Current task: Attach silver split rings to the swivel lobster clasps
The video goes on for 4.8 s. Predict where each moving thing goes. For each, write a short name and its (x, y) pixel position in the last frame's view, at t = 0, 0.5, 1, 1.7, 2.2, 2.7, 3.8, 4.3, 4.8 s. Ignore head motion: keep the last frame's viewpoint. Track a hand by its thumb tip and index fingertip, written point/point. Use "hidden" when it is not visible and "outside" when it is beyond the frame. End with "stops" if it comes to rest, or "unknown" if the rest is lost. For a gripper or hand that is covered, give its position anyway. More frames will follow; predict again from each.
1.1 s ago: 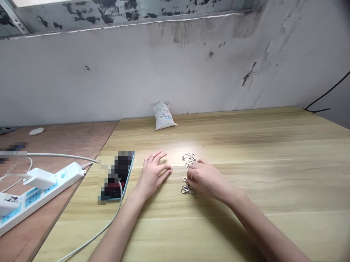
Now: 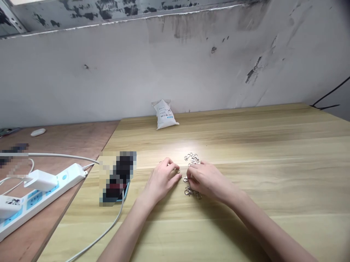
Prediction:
small silver split ring: (178, 171) (179, 171) (179, 170) (180, 169) (182, 171) (176, 163) stops
left hand: (180, 174)/(180, 173) (179, 173)/(177, 174) (180, 174)/(180, 173) (182, 168)/(176, 175) (183, 171)/(178, 176) (179, 165)/(177, 166) stops
right hand: (193, 177)/(191, 180) (198, 184)/(195, 183) (198, 185)/(197, 185) (199, 190)/(199, 189) (198, 186)/(196, 185) (196, 181)/(189, 178) (193, 182)/(191, 186) (199, 185)/(192, 185) (197, 179)/(189, 182)

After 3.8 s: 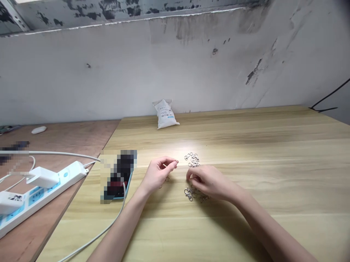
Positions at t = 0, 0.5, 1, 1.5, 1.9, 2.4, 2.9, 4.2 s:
small silver split ring: (178, 162) (178, 162) (178, 162) (179, 164) (182, 168) (186, 174) (184, 172) (181, 166)
silver swivel lobster clasp: hidden hidden hidden hidden hidden (205, 190) (204, 190) (183, 167)
silver swivel lobster clasp: hidden hidden hidden hidden hidden (201, 191) (201, 191) (191, 201)
left hand: (178, 163)/(178, 165) (179, 163)/(179, 167) (179, 163)/(179, 166) (180, 165)/(181, 167) (182, 168)/(184, 170) (186, 176)/(187, 180) (184, 172)/(185, 176) (183, 167)/(182, 169)
right hand: (193, 180)/(191, 184) (199, 184)/(192, 183) (197, 178)/(189, 181) (194, 170)/(191, 171) (191, 170)/(187, 170) (193, 163)/(193, 169) (210, 190)/(209, 195) (181, 170)/(182, 172)

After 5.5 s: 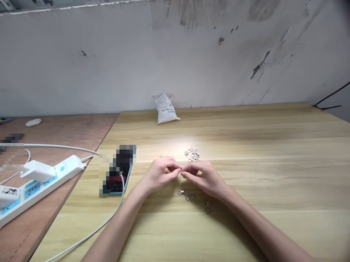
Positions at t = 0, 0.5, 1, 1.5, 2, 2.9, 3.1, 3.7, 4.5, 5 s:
small silver split ring: (181, 170) (181, 174) (178, 170) hidden hidden hidden hidden (177, 227) (182, 175) (180, 169)
silver swivel lobster clasp: (183, 171) (182, 176) (182, 170) (183, 167) (184, 163) (182, 166) (181, 167) (181, 170) (182, 173) (181, 169)
left hand: (181, 170)/(183, 174) (180, 174)/(181, 179) (175, 173)/(176, 175) (172, 165)/(173, 168) (174, 166)/(176, 169) (182, 255)/(181, 259) (174, 245)/(174, 255) (171, 227)/(174, 228) (182, 179)/(177, 181) (180, 171)/(180, 174)
right hand: (183, 174)/(181, 177) (182, 178)/(182, 182) (184, 171)/(182, 175) (195, 159)/(184, 154) (188, 164)/(184, 164) (185, 168)/(183, 170) (184, 168)/(183, 171) (184, 171)/(183, 173) (182, 171)/(181, 174) (182, 170)/(178, 171)

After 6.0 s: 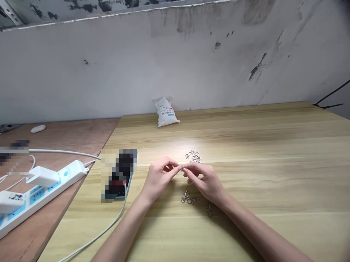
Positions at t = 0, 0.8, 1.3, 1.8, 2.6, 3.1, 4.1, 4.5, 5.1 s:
small silver split ring: (181, 167) (179, 172) (178, 177) (178, 177) (177, 179) (179, 170) stops
silver swivel lobster clasp: (183, 168) (180, 174) (179, 179) (179, 179) (179, 181) (183, 170) (182, 174) stops
left hand: (182, 167)/(182, 169) (179, 172)/(181, 175) (176, 175)/(177, 179) (175, 174)/(175, 180) (173, 177)/(174, 180) (175, 172)/(174, 177) stops
right hand: (185, 170)/(181, 171) (182, 176)/(179, 178) (182, 178)/(180, 182) (182, 179)/(180, 184) (182, 180)/(179, 185) (187, 172)/(186, 174) (187, 175)/(186, 180) stops

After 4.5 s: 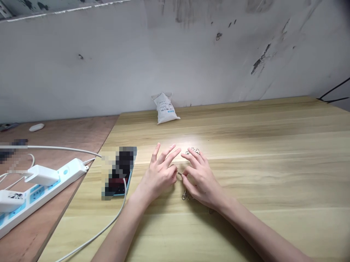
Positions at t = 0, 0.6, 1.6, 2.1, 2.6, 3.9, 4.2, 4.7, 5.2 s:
left hand: (174, 167)/(173, 173) (176, 170)/(175, 174) (178, 171)/(177, 177) (179, 170)/(178, 176) (181, 171)/(180, 176) (180, 168)/(183, 170) (180, 167)/(183, 170) (180, 169)/(179, 173) (177, 168)/(175, 175)

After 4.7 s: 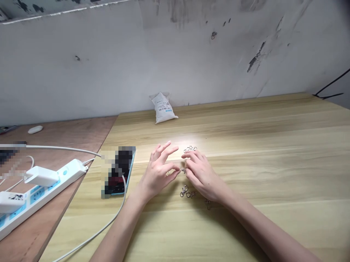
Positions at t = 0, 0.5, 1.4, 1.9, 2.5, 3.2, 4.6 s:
small silver split ring: (181, 170) (178, 170) (179, 165) (178, 168) (180, 163) (177, 166) hidden
silver swivel lobster clasp: (184, 171) (181, 172) (182, 166) (182, 168) (184, 163) (181, 167) hidden
left hand: (178, 167)/(177, 171) (176, 166)/(173, 173) (176, 166)/(177, 168) (174, 168)/(175, 171) (177, 164)/(179, 166) (173, 165)/(174, 168) (166, 163)/(165, 165)
right hand: (188, 169)/(187, 175) (184, 170)/(184, 174) (187, 166)/(185, 170) (186, 166)/(185, 171) (189, 162)/(187, 167) (187, 163)/(186, 167) (196, 176)/(193, 181)

